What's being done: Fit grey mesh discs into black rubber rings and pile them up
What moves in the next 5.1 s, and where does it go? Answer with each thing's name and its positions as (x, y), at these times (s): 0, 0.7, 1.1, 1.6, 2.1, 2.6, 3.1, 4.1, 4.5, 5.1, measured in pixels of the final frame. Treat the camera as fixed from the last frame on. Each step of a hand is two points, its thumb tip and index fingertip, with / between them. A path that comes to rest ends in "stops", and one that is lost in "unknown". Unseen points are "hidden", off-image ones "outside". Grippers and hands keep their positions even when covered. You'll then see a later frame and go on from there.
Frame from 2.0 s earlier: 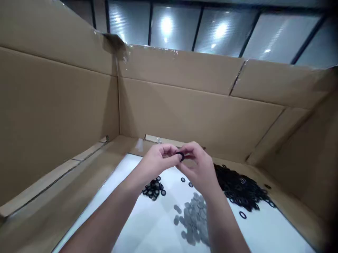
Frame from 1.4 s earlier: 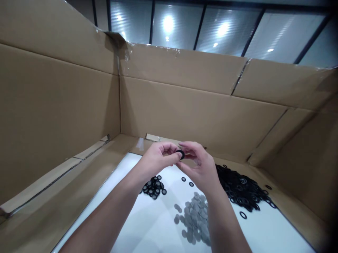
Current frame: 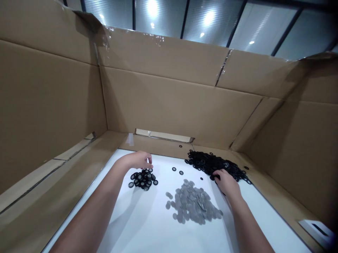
black rubber ring: (213, 178) (175, 167) (175, 163) (173, 164) (173, 164) (174, 145) (175, 142) (178, 145) (179, 149) (178, 149)
grey mesh disc: hidden hidden hidden (170, 200) (172, 191) (176, 147) (178, 142) (178, 146) (179, 150) (178, 150)
left hand: (152, 168)/(149, 166) (174, 168)/(170, 172) (175, 165)/(170, 170) (173, 166)/(168, 172) (173, 165)/(168, 170) (175, 147)/(174, 150) (174, 144)/(176, 148) (176, 148)/(174, 153) (176, 150)/(177, 154) (177, 149)/(176, 149)
right hand: (218, 177)/(214, 176) (175, 188)/(173, 181) (172, 208)/(167, 207) (172, 201)/(170, 203) (174, 190)/(174, 192) (178, 146)/(181, 146) (180, 143)/(183, 145) (178, 144)/(179, 149) (180, 150)/(181, 155) (177, 149)/(178, 153)

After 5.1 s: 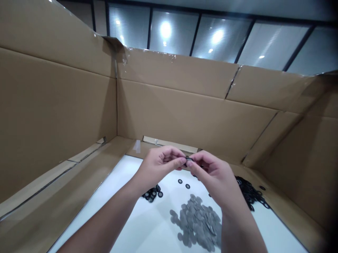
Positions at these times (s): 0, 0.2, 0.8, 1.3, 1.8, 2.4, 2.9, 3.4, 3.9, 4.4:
black rubber ring: (188, 161) (185, 156) (190, 162) (193, 162) (196, 164) (190, 161) (194, 160) (190, 160) (194, 164) (190, 158)
grey mesh disc: (188, 162) (185, 157) (190, 163) (193, 163) (196, 164) (190, 162) (194, 160) (190, 160) (194, 165) (190, 159)
left hand: (187, 160)/(186, 160) (184, 154)/(183, 158) (187, 160)/(187, 162) (188, 160)/(187, 164) (193, 165)/(191, 164) (187, 161)/(186, 161) (191, 160)/(190, 162) (187, 160)/(184, 160) (191, 166)/(188, 166) (186, 159)/(186, 156)
right hand: (187, 161)/(188, 165) (185, 156)/(185, 162) (190, 161)/(192, 169) (192, 162)/(195, 171) (195, 163)/(196, 168) (188, 161)/(191, 170) (193, 159)/(193, 164) (190, 158)/(190, 167) (194, 163)/(194, 170) (190, 157)/(189, 162)

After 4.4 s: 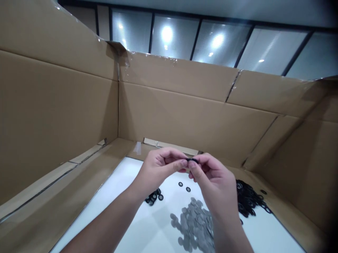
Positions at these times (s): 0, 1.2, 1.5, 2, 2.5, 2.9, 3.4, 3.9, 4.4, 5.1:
black rubber ring: (192, 162) (189, 171) (190, 172) (193, 166) (189, 165) (187, 163) (190, 164) (186, 162) (187, 163) (186, 166)
grey mesh disc: (192, 162) (189, 172) (190, 173) (193, 167) (189, 165) (187, 164) (190, 164) (186, 162) (187, 164) (186, 167)
left hand: (188, 162)/(187, 160) (184, 174)/(183, 177) (182, 173)/(181, 176) (186, 170)/(184, 170) (185, 165)/(184, 164) (184, 163)/(182, 163) (186, 161)/(184, 163) (181, 158)/(179, 164) (182, 162)/(180, 166) (183, 167)/(181, 169)
right hand: (192, 161)/(191, 166) (187, 170)/(188, 176) (189, 172)/(189, 181) (192, 165)/(192, 169) (186, 165)/(187, 170) (186, 164)/(186, 169) (188, 165)/(192, 173) (185, 163)/(188, 169) (185, 164)/(189, 172) (183, 167)/(189, 175)

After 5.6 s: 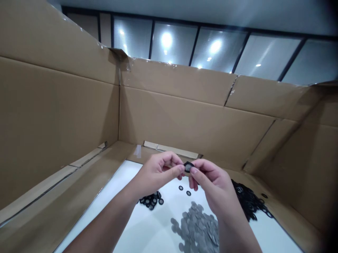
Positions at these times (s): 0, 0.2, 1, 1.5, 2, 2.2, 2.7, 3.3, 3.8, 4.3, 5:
black rubber ring: (189, 167) (187, 166) (192, 168) (191, 170) (190, 174) (188, 178) (191, 177) (188, 177) (188, 175) (191, 177) (194, 170)
grey mesh disc: (188, 168) (187, 166) (192, 168) (191, 171) (190, 175) (188, 179) (191, 178) (188, 178) (188, 176) (191, 178) (194, 171)
left hand: (185, 167)/(182, 170) (184, 166)/(181, 169) (189, 174)/(187, 173) (189, 175)/(184, 176) (187, 178)/(185, 182) (185, 181)/(185, 185) (184, 179)/(184, 182) (184, 178)/(181, 179) (183, 176)/(180, 179) (185, 179)/(182, 180) (190, 169)/(189, 172)
right hand: (192, 167)/(189, 171) (191, 165)/(190, 172) (190, 167)/(195, 174) (190, 169)/(196, 177) (189, 174)/(191, 179) (188, 180)/(190, 185) (189, 179)/(197, 186) (187, 177)/(193, 184) (185, 176)/(189, 181) (188, 176)/(194, 184) (193, 167)/(195, 175)

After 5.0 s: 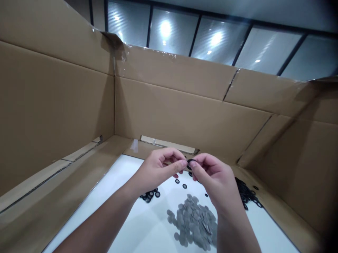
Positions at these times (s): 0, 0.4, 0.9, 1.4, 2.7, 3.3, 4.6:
black rubber ring: (192, 164) (190, 162) (190, 165) (187, 162) (180, 161) (183, 158) (185, 158)
grey mesh disc: (192, 164) (190, 163) (190, 165) (187, 163) (180, 162) (183, 159) (185, 159)
left hand: (188, 163)/(186, 166) (186, 162)/(183, 164) (186, 163)/(183, 164) (187, 162)/(186, 167) (183, 162)/(179, 165) (180, 161)/(182, 160) (180, 157)/(180, 156)
right hand: (190, 160)/(193, 169) (188, 163)/(190, 169) (189, 165)/(188, 169) (186, 166)/(185, 159) (186, 160)/(186, 165) (190, 161)/(186, 160) (187, 162)/(184, 155)

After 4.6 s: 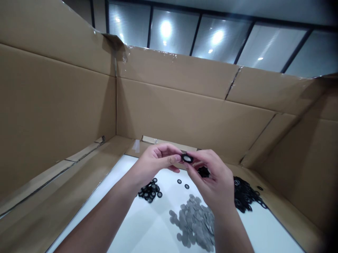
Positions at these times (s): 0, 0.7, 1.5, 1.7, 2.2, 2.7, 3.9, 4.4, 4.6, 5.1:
black rubber ring: (187, 158) (190, 160) (189, 160) (185, 161) (181, 161) (180, 161) (181, 163) (184, 160) (182, 160) (180, 160)
grey mesh disc: (187, 159) (190, 160) (189, 160) (185, 161) (181, 162) (180, 161) (180, 164) (184, 161) (182, 161) (180, 161)
left hand: (182, 157)/(182, 156) (182, 159)/(187, 159) (181, 163)/(186, 159) (179, 162)/(186, 161) (179, 163)/(183, 165) (184, 162)/(182, 165) (184, 164)/(182, 166) (186, 162)/(185, 164) (184, 161)/(182, 164) (184, 161)/(181, 165)
right hand: (189, 162)/(186, 154) (196, 161)/(196, 163) (196, 161)/(194, 164) (193, 164)/(190, 163) (190, 166)/(188, 168) (187, 167)/(183, 158) (185, 169)/(183, 164) (189, 163)/(187, 160) (187, 166)/(184, 155) (182, 167)/(180, 160)

